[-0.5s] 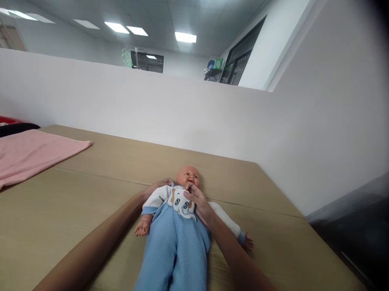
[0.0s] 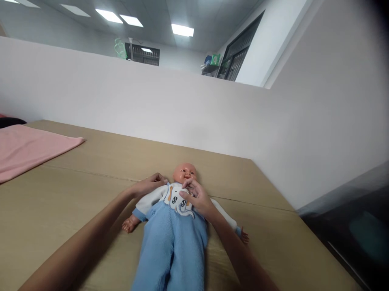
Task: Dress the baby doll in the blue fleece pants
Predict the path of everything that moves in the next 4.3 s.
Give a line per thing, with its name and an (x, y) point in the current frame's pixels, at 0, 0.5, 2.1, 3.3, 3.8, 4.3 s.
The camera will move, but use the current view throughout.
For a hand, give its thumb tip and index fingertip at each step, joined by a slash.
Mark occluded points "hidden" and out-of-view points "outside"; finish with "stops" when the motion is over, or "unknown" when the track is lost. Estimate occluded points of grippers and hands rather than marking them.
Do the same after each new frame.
left hand: (169, 183)/(164, 185) (163, 193)/(166, 189) (208, 211)/(202, 207) (204, 198)/(201, 199) (200, 193)/(198, 193) (195, 191)/(197, 185)
right hand: (179, 192)/(184, 188) (185, 194)/(186, 192) (208, 217)/(210, 213) unknown

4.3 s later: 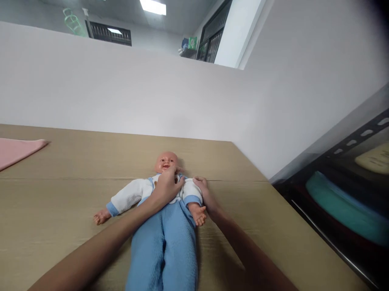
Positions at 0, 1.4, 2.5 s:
left hand: (181, 178)/(183, 172) (185, 179)/(184, 178) (141, 201)/(139, 205)
right hand: (192, 178)/(191, 180) (217, 187)/(217, 186) (191, 197)/(191, 199)

